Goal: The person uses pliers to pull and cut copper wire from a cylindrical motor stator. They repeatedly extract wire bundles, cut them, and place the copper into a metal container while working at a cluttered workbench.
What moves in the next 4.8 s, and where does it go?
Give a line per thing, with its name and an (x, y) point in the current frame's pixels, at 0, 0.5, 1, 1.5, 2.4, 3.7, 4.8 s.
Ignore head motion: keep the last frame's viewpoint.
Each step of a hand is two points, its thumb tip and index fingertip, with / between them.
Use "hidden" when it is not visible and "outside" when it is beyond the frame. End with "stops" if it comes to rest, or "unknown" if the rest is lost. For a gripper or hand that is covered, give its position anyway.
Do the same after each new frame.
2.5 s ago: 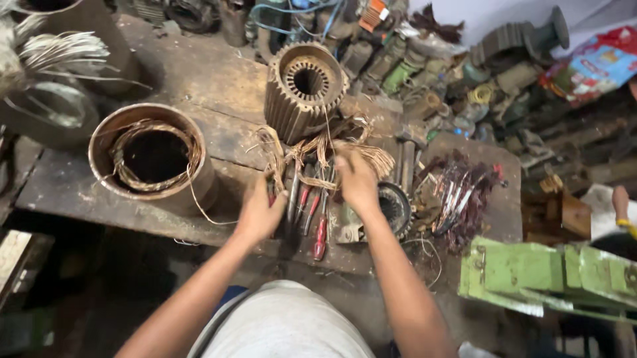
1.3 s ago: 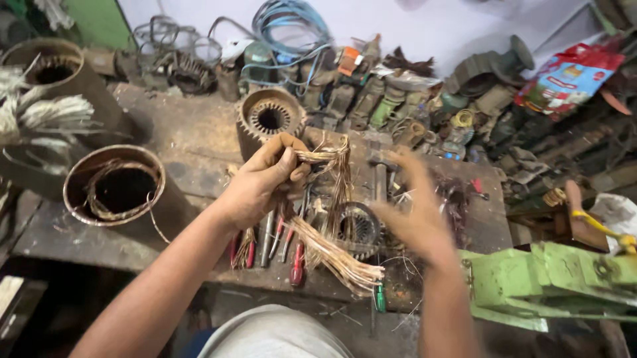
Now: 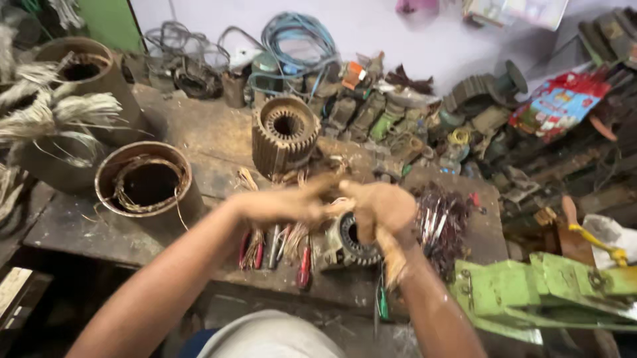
thick copper wire bundle: (383, 229) (379, 188) (395, 198) (278, 230) (247, 197) (246, 215) (242, 196)
bent copper wire bundle: (314, 171) (314, 171) (314, 171) (314, 171) (330, 165) (314, 185) (335, 225)
left hand: (319, 207)/(344, 176) (357, 232)/(348, 204) (347, 279)/(358, 228) (245, 191)/(259, 169) (304, 187)/(287, 173) (237, 234)/(251, 234) (350, 229)/(344, 216)
right hand: (358, 191)/(352, 179) (384, 164)/(379, 170) (391, 175)/(393, 146) (273, 237)/(276, 226) (337, 169)/(342, 170) (345, 185)/(344, 178) (400, 199)/(395, 171)

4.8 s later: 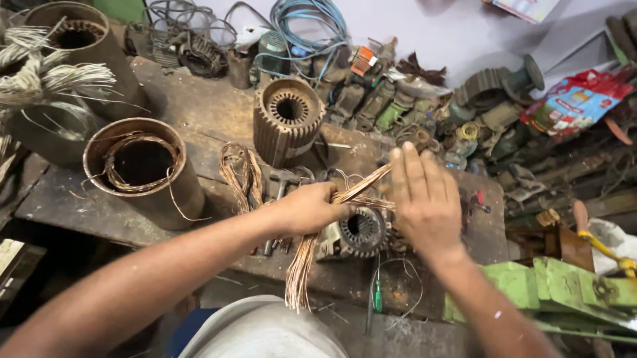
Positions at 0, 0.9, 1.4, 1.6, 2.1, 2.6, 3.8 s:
thick copper wire bundle: (242, 177) (242, 177) (236, 183) (237, 181) (269, 180) outside hidden
bent copper wire bundle: (328, 209) (252, 182) (215, 181) (216, 178) hidden hidden hidden
left hand: (345, 213)/(339, 200) (244, 203)/(236, 190) (263, 198)/(213, 186) (260, 200)/(212, 183) (269, 207)/(255, 180) outside unknown
right hand: (398, 185)/(395, 155) (282, 206)/(306, 172) (251, 217)/(262, 189) (257, 217)/(265, 192) (278, 218)/(272, 223) (245, 226)/(243, 225) (198, 285)/(208, 267)

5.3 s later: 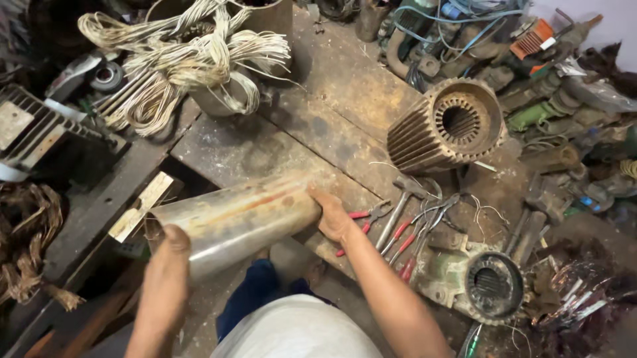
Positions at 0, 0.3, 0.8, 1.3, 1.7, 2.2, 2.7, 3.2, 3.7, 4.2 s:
smooth steel cylindrical stator with copper windings: (239, 221) (241, 221) (350, 216) (351, 193) (321, 172) (313, 161) (322, 175) (307, 196) (330, 200) (333, 201)
red-handled screwdriver: (409, 266) (409, 266) (409, 266) (409, 266) (409, 266) (411, 257) (401, 263) (369, 225) stops
left hand: (171, 230)/(187, 226) (167, 202)/(191, 213) (303, 144)/(316, 160) (344, 163)/(349, 126) (312, 136)/(308, 89) (297, 132)/(285, 107) (340, 189)/(326, 156) (306, 210)/(308, 186) (334, 216)/(341, 182) (336, 205)/(330, 167)
right hand: (312, 191)/(302, 186) (335, 218)/(319, 210) (410, 265)/(396, 257) (339, 204)/(357, 190) (386, 263)/(404, 255) (396, 270)/(417, 258) (387, 268)/(409, 255) (385, 243)/(393, 236) (386, 235)/(407, 227) (404, 257)/(396, 261)

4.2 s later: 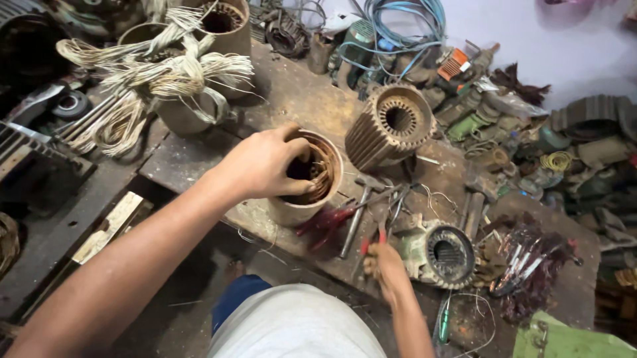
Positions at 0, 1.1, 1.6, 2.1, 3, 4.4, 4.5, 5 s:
smooth steel cylindrical stator with copper windings: (304, 179) (261, 145) (238, 124) (238, 124) (270, 135) (276, 138) (279, 141) (286, 150)
large red-handled cutting pliers: (377, 229) (294, 157) (307, 176) (306, 165) (323, 199) (314, 203) (317, 199) (299, 180)
left hand: (307, 186)/(299, 155) (284, 164)/(282, 127) (286, 191)/(306, 141) (336, 224)/(349, 192) (300, 183)/(292, 164) (291, 182)/(294, 168) (291, 184)/(292, 171) (290, 182)/(291, 175)
right hand: (375, 247)/(369, 252) (317, 149)/(326, 145) (349, 197)/(356, 179) (333, 234)/(323, 260) (323, 253)/(349, 235) (314, 243)/(330, 221) (327, 238)/(339, 214) (318, 229)/(331, 201)

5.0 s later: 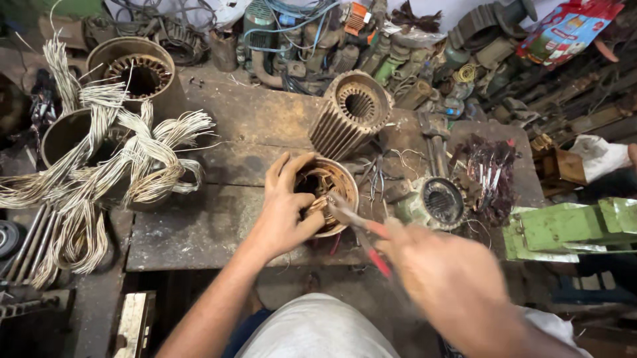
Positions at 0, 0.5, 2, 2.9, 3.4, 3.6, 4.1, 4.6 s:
smooth steel cylindrical stator with copper windings: (320, 198) (317, 200) (324, 199) (324, 203) (327, 211) (326, 214) (328, 201) (329, 195)
large red-handled cutting pliers: (360, 227) (376, 175) (442, 204) (397, 228) (408, 241) (402, 246) (368, 225) (353, 211)
left hand: (317, 217)/(312, 209) (316, 199)/(306, 200) (325, 219)/(316, 184) (334, 215)/(322, 198) (348, 190)/(344, 161) (345, 180)/(340, 166) (317, 201)/(325, 181) (314, 198)/(321, 177)
right hand: (391, 259)/(386, 227) (380, 208)/(385, 175) (482, 254)/(483, 242) (442, 272)/(446, 250) (454, 290)/(460, 271) (447, 289)/(451, 266) (398, 225)/(390, 205) (351, 197)/(358, 181)

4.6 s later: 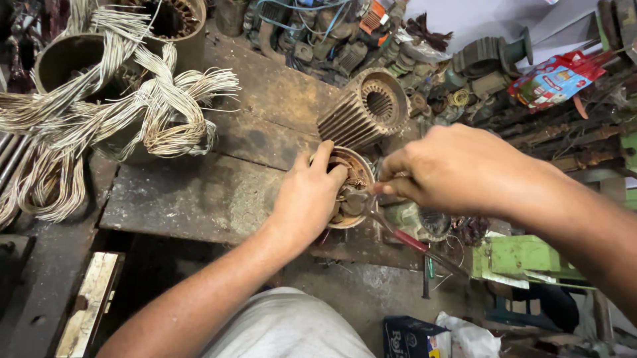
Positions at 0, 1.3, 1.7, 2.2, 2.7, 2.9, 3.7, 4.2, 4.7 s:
smooth steel cylindrical stator with copper windings: (336, 189) (311, 193) (311, 193) (311, 193) (311, 193) (311, 193) (311, 193) (295, 195) (310, 187)
large red-handled cutting pliers: (376, 209) (361, 204) (362, 208) (352, 212) (355, 210) (359, 208) (347, 197) (400, 203) (382, 216)
left hand: (327, 189)/(340, 169) (415, 223)/(417, 180) (415, 220)/(418, 182) (411, 197)/(413, 173) (418, 201)/(419, 179) (420, 203)/(426, 184) (411, 175)/(406, 152) (379, 205)/(372, 171) (308, 203)/(308, 150)
right hand: (379, 195)/(384, 181) (416, 217)/(438, 178) (435, 229)/(434, 180) (436, 199)/(432, 167) (439, 206)/(440, 178) (442, 209)/(444, 181) (429, 169)/(430, 142) (422, 215)/(435, 193) (406, 216)/(418, 202)

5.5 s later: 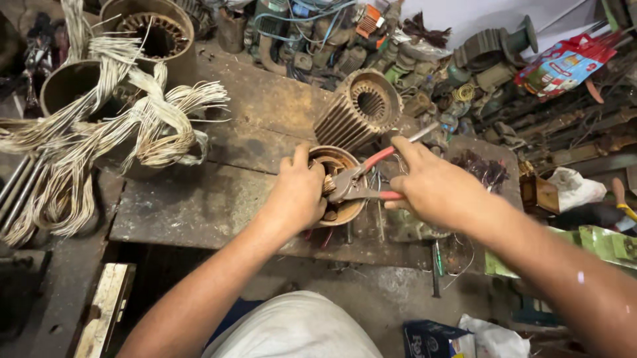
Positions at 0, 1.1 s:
smooth steel cylindrical stator with copper windings: (326, 187) (314, 191)
large red-handled cutting pliers: (364, 181) (387, 236)
left hand: (316, 198)/(316, 176) (365, 204)/(331, 165)
right hand: (394, 204)/(402, 193) (390, 248)/(384, 258)

